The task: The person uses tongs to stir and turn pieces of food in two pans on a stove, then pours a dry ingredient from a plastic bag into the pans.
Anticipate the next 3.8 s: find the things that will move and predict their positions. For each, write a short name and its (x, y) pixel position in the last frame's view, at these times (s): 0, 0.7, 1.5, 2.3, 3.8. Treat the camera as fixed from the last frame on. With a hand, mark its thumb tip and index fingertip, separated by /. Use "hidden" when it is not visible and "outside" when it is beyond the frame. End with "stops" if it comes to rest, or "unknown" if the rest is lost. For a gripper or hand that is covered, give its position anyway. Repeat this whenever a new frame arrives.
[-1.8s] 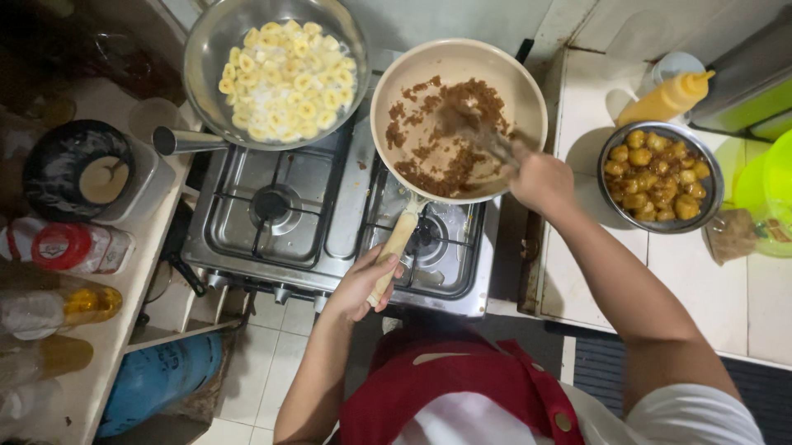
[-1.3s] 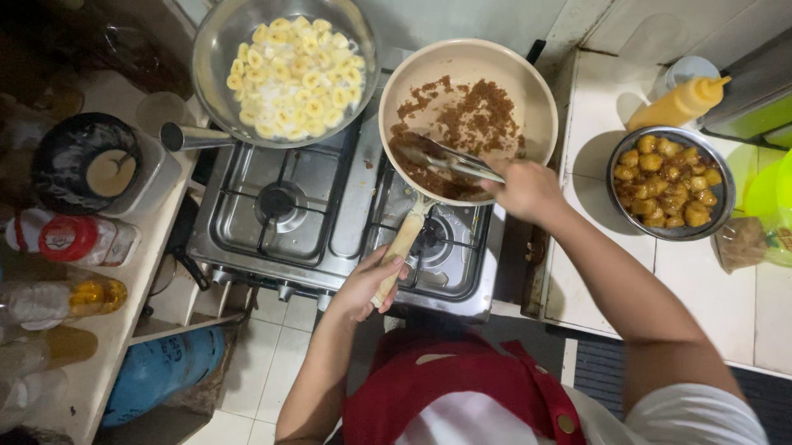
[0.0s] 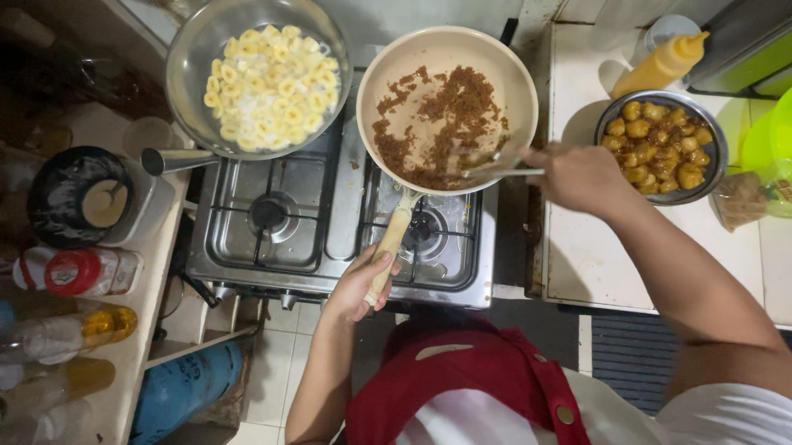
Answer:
metal tongs: (505, 166) (478, 126) (499, 121) (507, 154) (505, 124)
right hand: (536, 174)/(529, 148) (507, 171)/(506, 138) (510, 151)/(521, 139) (520, 209)/(543, 182) (517, 177)/(534, 188)

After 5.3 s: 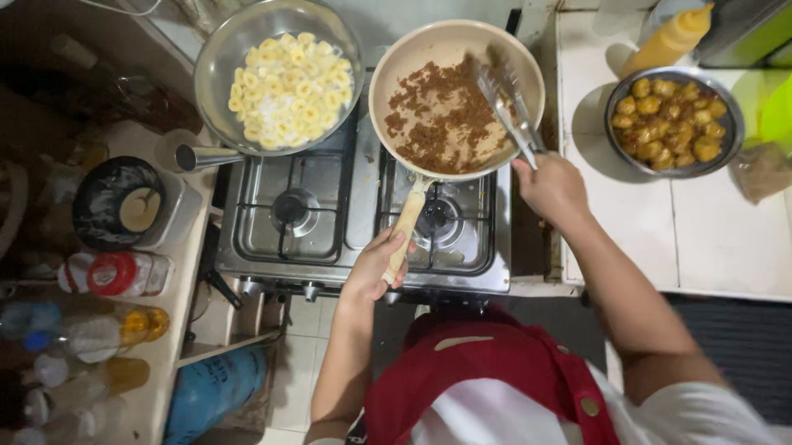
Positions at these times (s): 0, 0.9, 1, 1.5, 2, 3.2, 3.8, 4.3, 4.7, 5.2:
metal tongs: (512, 116) (569, 96) (522, 128) (524, 132) (544, 129) (512, 125) (476, 136) (506, 72) (454, 122) (497, 96)
right hand: (517, 162)/(533, 171) (535, 157)/(547, 165) (523, 161)/(535, 170) (521, 183)/(539, 181) (536, 167)/(540, 172) (523, 170)/(540, 133) (518, 146)/(525, 137) (521, 103)/(531, 101) (501, 110)/(490, 102) (530, 119)/(537, 104)

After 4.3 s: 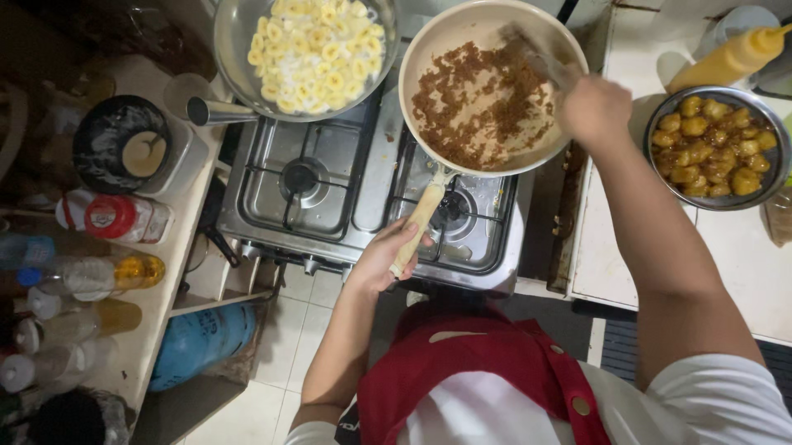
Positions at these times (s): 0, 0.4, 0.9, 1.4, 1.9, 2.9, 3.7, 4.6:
metal tongs: (547, 64) (481, 110) (534, 89) (662, 121) (661, 99) (593, 93) (587, 71) (540, 81)
beige frying pan with wooden handle: (493, 89) (493, 83) (489, 93) (549, 101) (520, 125) (513, 99) (511, 83) (509, 72)
left hand: (413, 225)/(426, 222) (414, 225)/(426, 219) (417, 224)/(433, 224) (459, 273)/(453, 276) (456, 269)/(454, 261) (456, 263)/(453, 256) (439, 255)/(441, 238) (452, 221)/(457, 212)
right hand: (558, 100)/(568, 99) (535, 105)/(524, 95) (566, 120)/(575, 105) (677, 172)/(702, 151) (680, 166)/(707, 136) (618, 156)/(643, 112) (601, 125)/(632, 99) (546, 107)/(564, 88)

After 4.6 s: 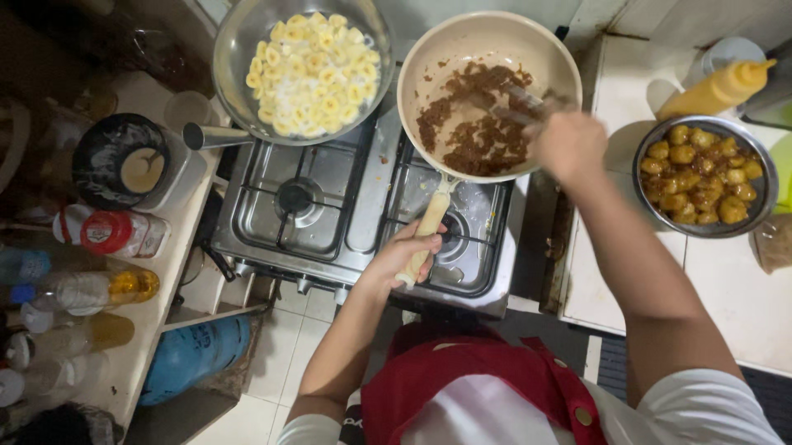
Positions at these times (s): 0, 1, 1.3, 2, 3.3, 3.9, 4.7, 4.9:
metal tongs: (520, 106) (537, 110) (530, 137) (546, 131) (303, 29) (320, 56) (292, 61) (303, 95)
beige frying pan with wooden handle: (489, 98) (473, 100) (471, 97) (473, 95) (419, 91) stops
left hand: (436, 238)/(442, 229) (405, 227)/(418, 212) (405, 225)/(418, 209) (377, 232)/(404, 224) (242, 270)/(253, 259) (241, 254)/(252, 243) (230, 258)/(240, 248) (241, 249)/(252, 239)
right hand: (526, 131)/(543, 112) (564, 139)/(572, 117) (545, 170)/(562, 154) (541, 189)/(570, 162) (331, 41)/(347, 37) (339, 67)/(358, 63) (318, 57)/(316, 45) (334, 92)/(317, 69)

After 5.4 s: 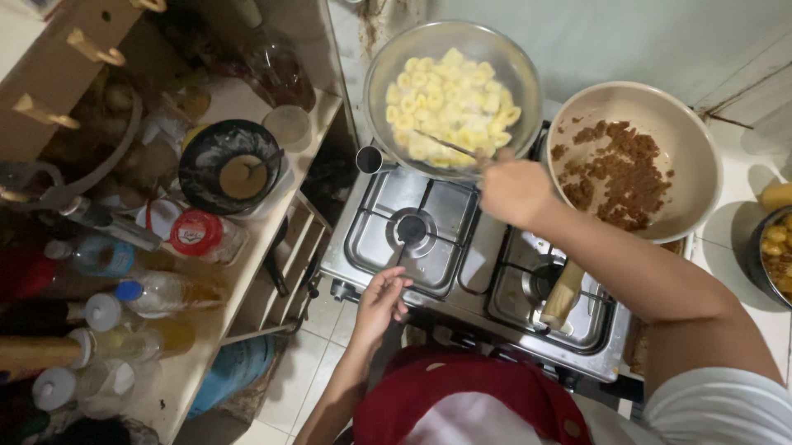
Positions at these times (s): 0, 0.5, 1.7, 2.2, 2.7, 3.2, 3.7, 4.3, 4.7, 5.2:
metal tongs: (455, 157) (507, 89) (474, 112) (512, 92) (518, 142) (491, 143) (474, 122) (504, 89) (453, 90) (531, 77)
right hand: (499, 183)/(495, 163) (527, 115)/(536, 109) (504, 157)/(501, 127) (524, 127)/(537, 118) (544, 145)/(558, 152) (531, 153)/(518, 118) (503, 141)/(509, 126) (503, 98)/(514, 92) (472, 105)/(469, 90) (548, 125)/(554, 86)

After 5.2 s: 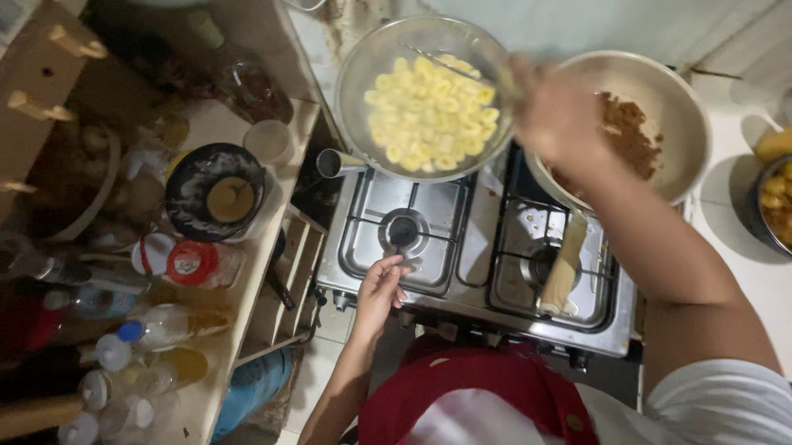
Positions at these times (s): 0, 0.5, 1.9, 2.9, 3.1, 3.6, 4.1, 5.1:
metal tongs: (476, 68) (629, 110) outside outside stops
plastic bag of brown sugar: hidden outside outside outside outside outside outside (534, 76)
left hand: (395, 268)/(400, 258) (418, 272)/(428, 261) (628, 295)/(626, 281) (743, 352)/(741, 338) (752, 359)/(748, 345) (791, 363)/(785, 346) outside (498, 20)/(485, 36)
right hand: (515, 107)/(514, 67) (621, 184)/(664, 147) (777, 338)/outside outside outside outside (744, 310)/(761, 262) (521, 112)/(523, 87)

